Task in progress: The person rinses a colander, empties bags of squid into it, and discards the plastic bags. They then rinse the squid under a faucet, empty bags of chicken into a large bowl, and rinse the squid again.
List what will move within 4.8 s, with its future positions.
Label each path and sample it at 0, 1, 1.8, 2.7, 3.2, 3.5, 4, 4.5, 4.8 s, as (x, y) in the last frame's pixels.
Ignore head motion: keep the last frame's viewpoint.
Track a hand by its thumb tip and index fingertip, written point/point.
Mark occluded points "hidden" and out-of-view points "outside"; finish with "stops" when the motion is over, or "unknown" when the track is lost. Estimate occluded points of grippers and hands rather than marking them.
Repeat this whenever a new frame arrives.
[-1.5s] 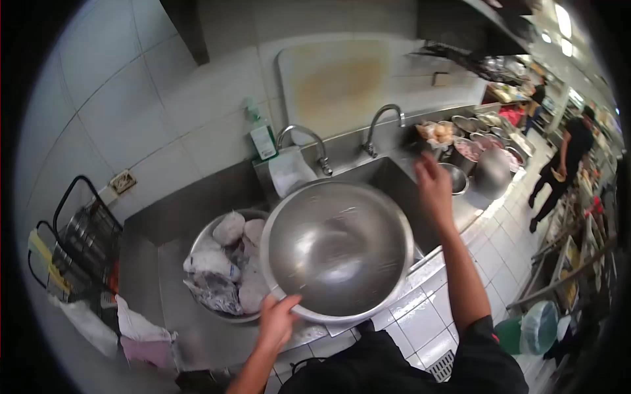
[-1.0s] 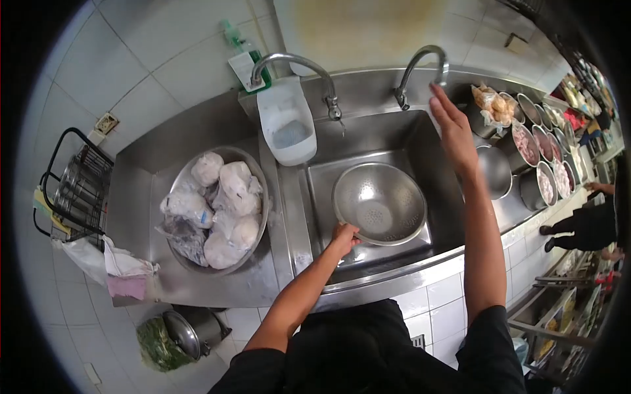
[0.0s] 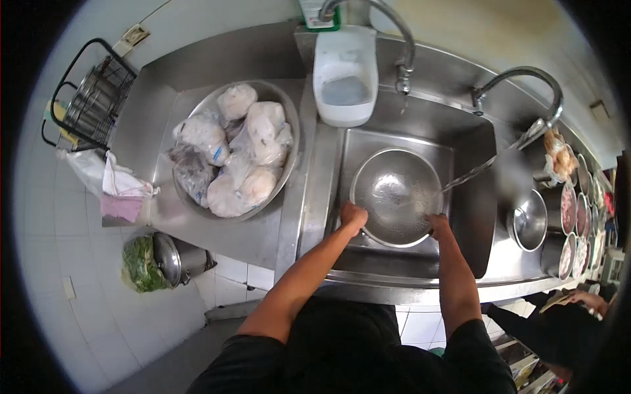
steel colander: (396, 197) (335, 233) (265, 200) (214, 238) (221, 239) (196, 241) (171, 245) stops
large steel basin: (236, 151) (236, 151) (213, 152) (174, 139) (166, 141) stops
clear plastic squid bag: (192, 172) (192, 172) (192, 172) (192, 172) (148, 155) (154, 153) (146, 157) (157, 157) (156, 154)
left hand: (365, 215)/(356, 209) (192, 238)/(206, 233) (190, 197)/(194, 193) (165, 172)/(173, 171) (141, 140)/(134, 130) (144, 137)/(145, 130) (138, 141)/(134, 130) (150, 151)/(146, 120) (148, 145)/(146, 129)
right hand: (423, 215)/(428, 212) (372, 241)/(361, 215) (320, 274)/(323, 222) (227, 300)/(236, 300) (226, 295)/(256, 311) (201, 282)/(211, 278) (159, 239)/(162, 231) (141, 199)/(144, 188) (157, 216)/(161, 205)

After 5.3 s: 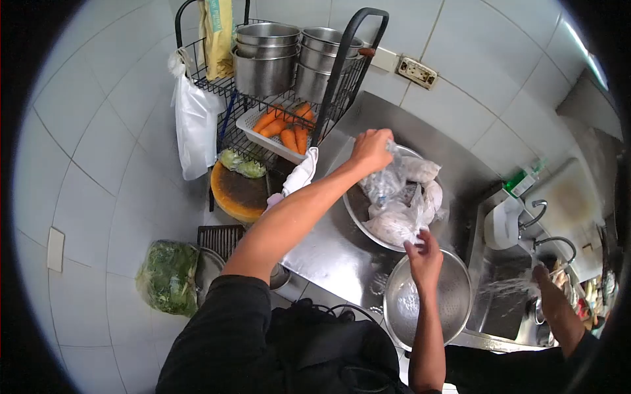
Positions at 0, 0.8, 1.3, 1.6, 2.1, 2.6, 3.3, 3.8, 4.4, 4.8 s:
clear plastic squid bag: (383, 178) (406, 223) (407, 224) (409, 222) (413, 217) (414, 216) (461, 280) (424, 290) (425, 286) (436, 297)
left hand: (389, 154)/(389, 140) (412, 227)/(393, 194) (404, 222)/(394, 195) (404, 222)/(399, 196) (410, 234)/(413, 230) (405, 232)/(404, 230) (436, 296)/(435, 292) (437, 275)/(437, 272) (410, 310)/(429, 282) (425, 291)/(424, 286)
right hand: (407, 245)/(421, 232) (412, 236)/(421, 221) (414, 234)/(421, 215) (423, 232)/(422, 223) (427, 221)/(428, 217) (431, 222)/(431, 218) (498, 270)/(497, 270) (459, 299)/(461, 297) (441, 302)/(436, 307) (472, 293)/(466, 300)

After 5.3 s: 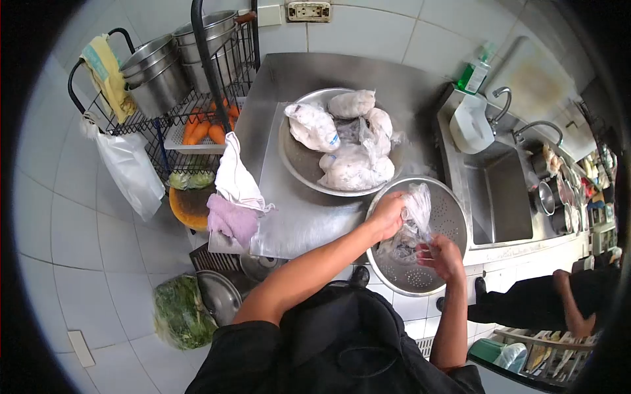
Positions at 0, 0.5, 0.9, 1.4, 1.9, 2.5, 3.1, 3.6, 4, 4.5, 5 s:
clear plastic squid bag: (416, 215) (422, 220) (436, 213) (440, 228) (429, 217) (433, 221) (433, 227) (433, 222) (434, 221) (434, 219) (432, 215)
clear plastic squid bag: (348, 131) (348, 131) (348, 131) (348, 131) (348, 131) (348, 131) (344, 124) (353, 128) (353, 127) (363, 93) (438, 203)
oval bag of chicken: (351, 103) (351, 103) (351, 103) (351, 103) (362, 102) (309, 140) (311, 154) stops
left hand: (411, 199)/(416, 194) (418, 224)/(422, 211) (367, 131)/(357, 127) (364, 116)/(360, 119) (361, 67)/(364, 74) (321, 147)/(311, 135) (357, 132)/(352, 121) (360, 123)/(356, 119) (359, 115)/(356, 115) (354, 76)/(349, 73) (429, 232)/(437, 230)
right hand: (435, 238)/(424, 239) (425, 213)/(427, 206) (438, 215)/(444, 206) (444, 232)/(448, 225) (430, 216)/(440, 204) (422, 228)/(430, 218) (437, 243)/(445, 235) (439, 232)/(444, 224) (453, 219)/(459, 211) (450, 219)/(451, 213) (436, 222)/(429, 217)

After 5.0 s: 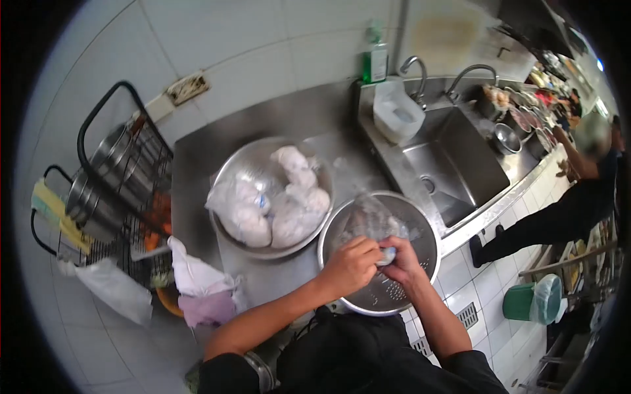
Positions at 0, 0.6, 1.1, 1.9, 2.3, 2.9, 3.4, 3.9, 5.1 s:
clear plastic squid bag: (374, 227) (365, 256) (366, 258) (361, 263) (360, 267) (358, 277) (358, 278) (360, 267) (369, 251)
left hand: (372, 263)/(379, 258) (346, 215)/(344, 217) (355, 247)/(356, 229) (349, 241)/(348, 236) (350, 248)/(348, 241) (352, 244)/(349, 240) (354, 232)/(349, 232) (356, 231)/(351, 235) (352, 271)/(351, 266)
right hand: (384, 241)/(376, 238) (371, 248)/(367, 242) (359, 262)/(365, 229) (358, 257)/(356, 237) (360, 244)/(358, 240) (351, 268)/(352, 250) (344, 265)/(351, 252) (350, 259)/(356, 247) (377, 219)/(377, 219)

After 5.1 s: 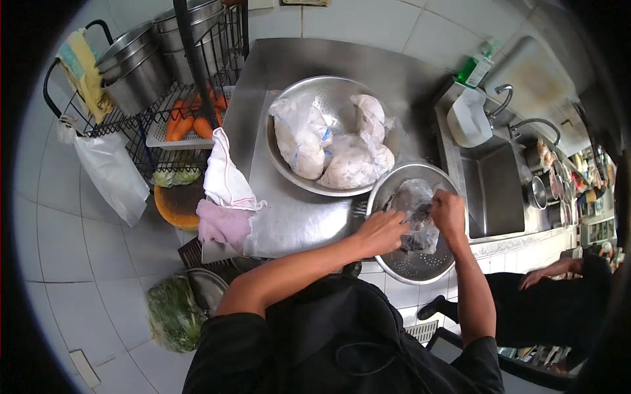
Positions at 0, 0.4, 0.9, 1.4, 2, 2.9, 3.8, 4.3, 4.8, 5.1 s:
steel colander: (417, 224) (417, 224) (417, 224) (417, 224) (417, 224) (417, 224) (413, 227) (417, 229) (492, 209) (503, 195)
clear plastic squid bag: (414, 192) (414, 192) (414, 192) (414, 192) (414, 192) (452, 219) (432, 167) (515, 204) (559, 289) (534, 323)
clear plastic squid bag: (419, 225) (431, 219) (398, 226) (396, 228) (414, 233) (428, 208) (433, 194) (493, 219) (553, 272) (524, 318)
left hand: (399, 237)/(399, 233) (392, 234)/(401, 225) (389, 242)/(393, 219) (395, 253)/(394, 222) (418, 237)/(413, 223) (415, 205)/(413, 191) (383, 257)/(377, 248) (386, 267)/(385, 262) (470, 250)/(465, 243) (489, 217)/(481, 210)
right hand: (437, 199)/(436, 199) (466, 201)/(462, 198) (405, 230)/(406, 217) (402, 219)/(408, 216) (435, 221)/(435, 213) (451, 222)/(450, 224) (446, 178)/(447, 179) (521, 208)/(516, 212) (564, 285)/(562, 286) (539, 319)/(537, 320)

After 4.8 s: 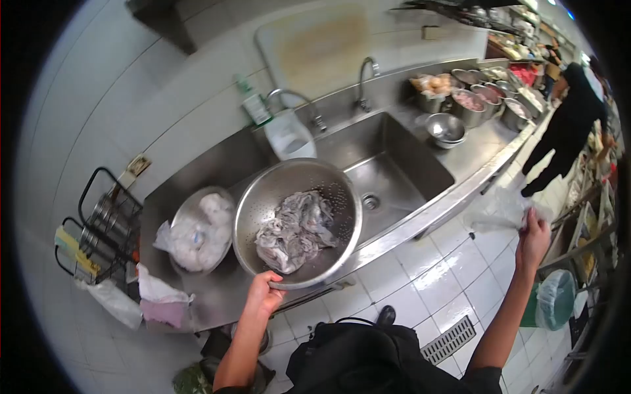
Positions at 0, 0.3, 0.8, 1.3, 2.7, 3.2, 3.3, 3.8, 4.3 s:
steel colander: (297, 223) (349, 185) (371, 191) (374, 183) (378, 168) (374, 178) (374, 178) (377, 192) (377, 192)
clear plastic squid bag: (538, 214) (553, 266) (558, 302) (601, 294) hidden hidden hidden hidden hidden
clear plastic squid bag: (498, 209) (527, 274) (540, 295) (588, 286) hidden hidden hidden hidden hidden
pile of raw squid: (295, 230) (295, 230) (295, 230) (295, 230) (382, 180) (374, 181) (374, 181) (378, 199) (379, 204)
left hand: (279, 276)/(273, 272) (330, 224)/(333, 219) (358, 207)/(363, 213) (363, 201)/(357, 206) (390, 159)/(387, 155) (351, 225)/(346, 225) (350, 231)/(346, 232) (347, 232)/(343, 233) (345, 234)/(342, 236)
right hand: (533, 208)/(531, 212) (552, 259)/(550, 263) (559, 293)/(559, 295) (600, 290)/(598, 293) (414, 142)/(411, 141) (380, 211)/(378, 204) (388, 222)/(384, 214) (377, 222)/(368, 201) (366, 206)/(365, 201)

